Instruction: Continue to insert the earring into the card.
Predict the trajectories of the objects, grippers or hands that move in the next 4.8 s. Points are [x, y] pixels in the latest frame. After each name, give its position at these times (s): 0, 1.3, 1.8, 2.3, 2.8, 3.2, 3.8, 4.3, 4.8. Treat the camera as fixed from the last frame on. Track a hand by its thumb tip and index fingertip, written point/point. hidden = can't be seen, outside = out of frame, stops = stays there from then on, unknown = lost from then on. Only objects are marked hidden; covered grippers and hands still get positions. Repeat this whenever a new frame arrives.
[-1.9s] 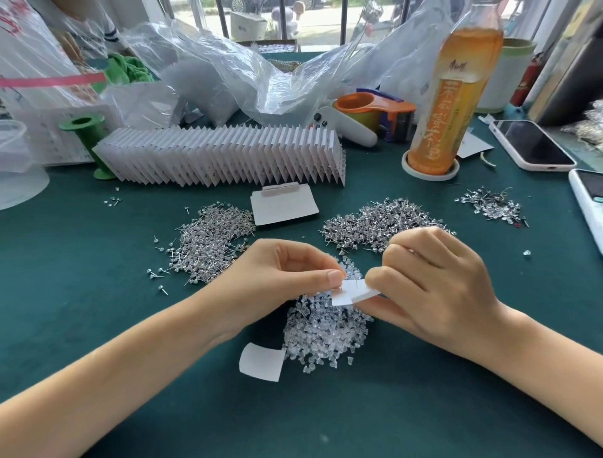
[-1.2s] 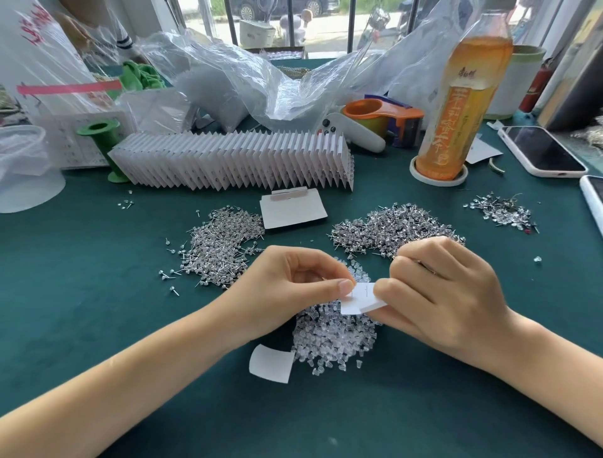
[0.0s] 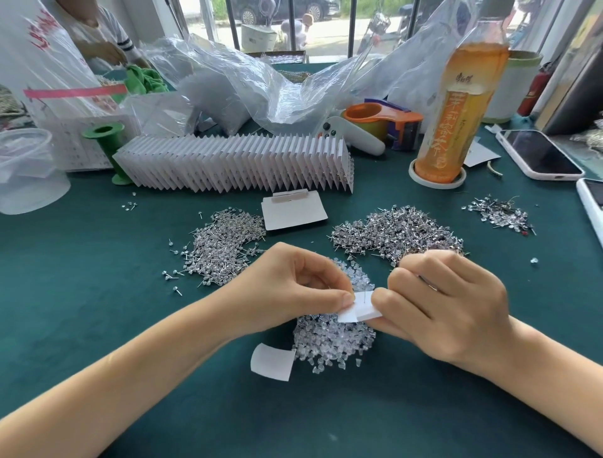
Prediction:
white earring display card: [361, 307] [360, 301] [360, 298] [360, 307] [358, 312] [359, 315] [358, 317] [355, 327] [370, 277]
left hand: [351, 304]/[355, 302] [301, 240]/[303, 239] [319, 269]/[320, 266] [357, 293]/[359, 294] [359, 297]/[361, 299] [357, 301]/[359, 308] [357, 304]/[357, 310] [355, 318]/[355, 318] [337, 281]/[351, 266]
right hand: [367, 286]/[391, 295] [363, 284]/[389, 284] [362, 282]/[390, 284] [360, 286]/[387, 291] [358, 291]/[386, 294] [357, 292]/[383, 297] [362, 289]/[381, 298] [367, 295]/[379, 308] [352, 269]/[391, 265]

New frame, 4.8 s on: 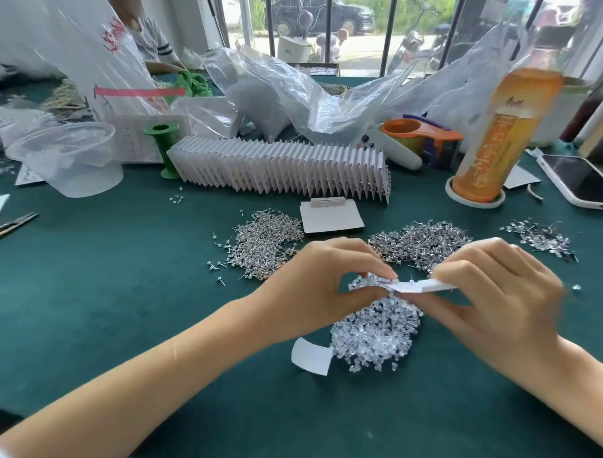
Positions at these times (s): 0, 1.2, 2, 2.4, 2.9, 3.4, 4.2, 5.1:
white earring display card: [415, 285] [282, 211] [280, 236] [288, 241] [287, 241] [286, 238] [266, 224] [284, 240]
silver stud earring: hidden hidden [287, 219] [281, 230] [282, 232] [280, 237] [262, 224] [280, 238]
silver stud earring: hidden hidden hidden hidden hidden hidden [278, 273] [291, 232]
left hand: [380, 286]/[394, 274] [281, 241]/[275, 175] [276, 263]/[270, 194] [286, 266]/[276, 192] [286, 267]/[277, 196] [283, 262]/[273, 193] [267, 248]/[253, 183] [278, 264]/[269, 192]
right hand: [399, 276]/[435, 276] [325, 218]/[332, 224] [287, 220]/[288, 221] [281, 228]/[278, 225] [281, 228]/[279, 227] [286, 228]/[290, 218] [275, 284]/[284, 277] [292, 226]/[291, 229]

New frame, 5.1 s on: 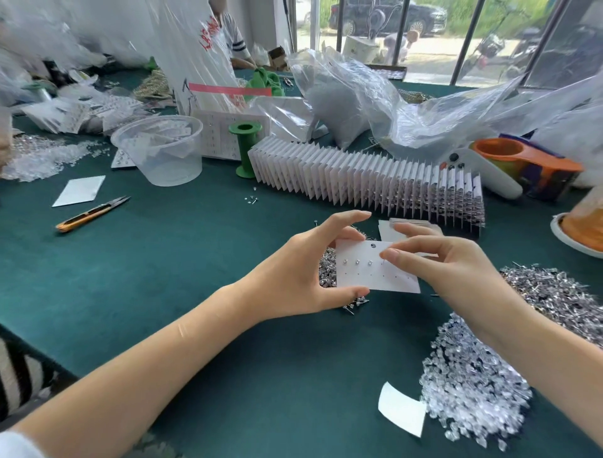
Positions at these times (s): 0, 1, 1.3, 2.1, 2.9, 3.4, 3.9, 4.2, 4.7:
white earring display card: [375, 266] [353, 242] [355, 244] [370, 265] [359, 248] [398, 257] [480, 290] [529, 281] [547, 285]
silver stud earring: [370, 263] [348, 241] [348, 243] [363, 263] [353, 248] [389, 256] [470, 288] hidden hidden
silver stud earring: [382, 258] [359, 241] [360, 242] [375, 264] [364, 247] [403, 257] hidden hidden hidden
left hand: [365, 291]/[364, 212] [349, 269]/[343, 196] [348, 271]/[344, 199] [360, 291]/[360, 215] [355, 278]/[351, 202] [389, 290]/[383, 202] [468, 328]/[479, 223] [482, 270]/[472, 227] [446, 326]/[445, 324]
right hand: [383, 252]/[381, 254] [360, 297]/[358, 278] [360, 300]/[359, 298] [400, 263]/[397, 264] [394, 294]/[395, 296] [435, 251]/[421, 255] [481, 290]/[443, 282] [534, 284]/[504, 267] [557, 289]/[530, 264]

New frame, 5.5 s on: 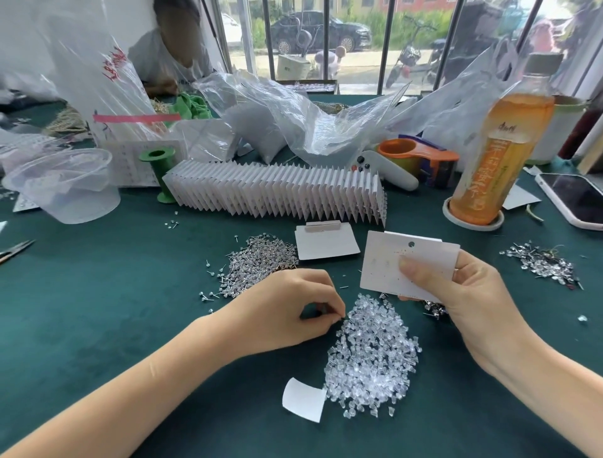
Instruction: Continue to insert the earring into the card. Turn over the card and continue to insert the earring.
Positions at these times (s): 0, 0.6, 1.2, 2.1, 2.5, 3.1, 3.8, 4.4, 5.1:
white earring display card: [409, 266] [409, 270] [363, 330] [351, 349] [352, 348] [352, 358] [350, 361] [360, 322] [408, 275]
left hand: [337, 315]/[347, 315] [336, 320]/[344, 317] [342, 286]/[346, 284] [363, 320]/[366, 318] [362, 320]/[367, 319] [358, 332]/[363, 330] [355, 334]/[358, 335] [343, 278]/[348, 277] [359, 292]/[369, 289]
right hand: [409, 268]/[403, 250] [406, 270]/[404, 252] [378, 314]/[368, 316] [369, 326]/[364, 333] [371, 326]/[365, 331] [366, 341]/[356, 336] [360, 346]/[351, 337] [380, 317]/[365, 317] [408, 279]/[410, 269]

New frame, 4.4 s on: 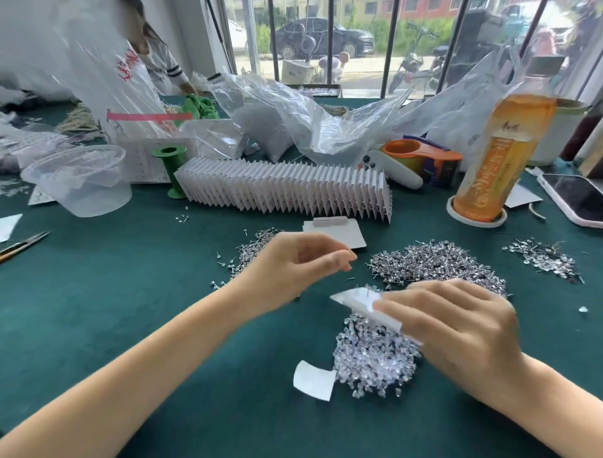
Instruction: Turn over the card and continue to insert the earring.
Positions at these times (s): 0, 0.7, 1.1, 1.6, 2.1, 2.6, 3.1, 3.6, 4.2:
white earring display card: [368, 306] [415, 264] [393, 286] [360, 330] [361, 333] [356, 321] [363, 330] [389, 263] [287, 237]
left hand: [352, 265]/[356, 265] [366, 282]/[375, 280] [353, 271]/[355, 273] [383, 299]/[385, 301] [377, 308]/[380, 309] [371, 302]/[378, 305] [369, 311]/[373, 311] [361, 256]/[375, 218] [295, 266]/[289, 206]
right hand: [388, 301]/[373, 302] [415, 266]/[416, 259] [401, 282]/[394, 282] [376, 313]/[367, 317] [377, 316]/[366, 318] [372, 312]/[369, 311] [367, 316]/[366, 318] [386, 262]/[393, 258] [316, 246]/[325, 240]

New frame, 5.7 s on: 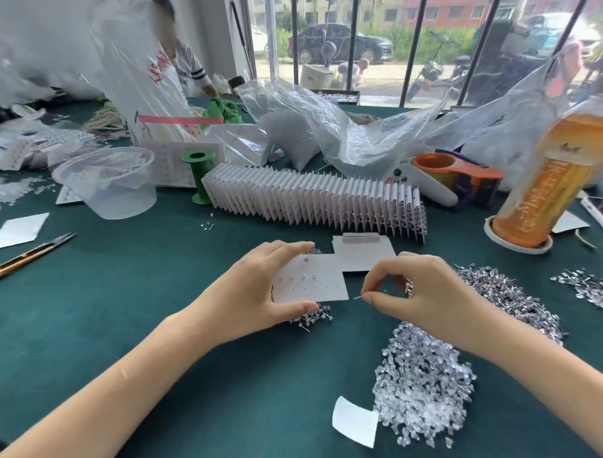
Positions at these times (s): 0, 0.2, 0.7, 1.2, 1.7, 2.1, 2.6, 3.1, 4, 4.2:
white earring display card: [310, 279] [321, 291] [327, 298] [329, 300] [329, 300] [325, 289] [302, 264] [318, 289] [324, 292] [326, 294]
silver stud earring: [304, 278] [314, 290] [321, 294] [323, 299] [323, 298] [319, 287] [294, 264] [312, 285] [318, 288] [320, 290]
silver stud earring: [315, 277] [326, 290] [334, 296] [335, 299] [335, 298] [331, 286] [306, 262] [324, 285] [330, 289] [332, 291]
silver stud earring: [358, 297] [357, 284] [351, 296] [351, 298] [354, 297] [343, 287] [316, 261] [336, 286] [341, 290] [344, 292]
silver stud earring: hidden hidden hidden hidden hidden hidden [326, 319] [355, 276] [354, 290] [356, 291]
left hand: [320, 309]/[317, 243] [329, 322]/[330, 250] [334, 332]/[338, 251] [335, 331]/[338, 252] [337, 333]/[338, 250] [334, 319]/[331, 243] [310, 294]/[298, 224] [324, 317]/[323, 239] [328, 319]/[328, 244] [332, 322]/[329, 245]
right hand: [366, 299]/[365, 302] [363, 287]/[367, 289] [359, 301]/[366, 302] [360, 298]/[368, 301] [370, 298]/[372, 302] [354, 283]/[350, 272] [320, 325]/[330, 322] [360, 288]/[356, 286] [362, 295]/[359, 294] [363, 296]/[363, 298]

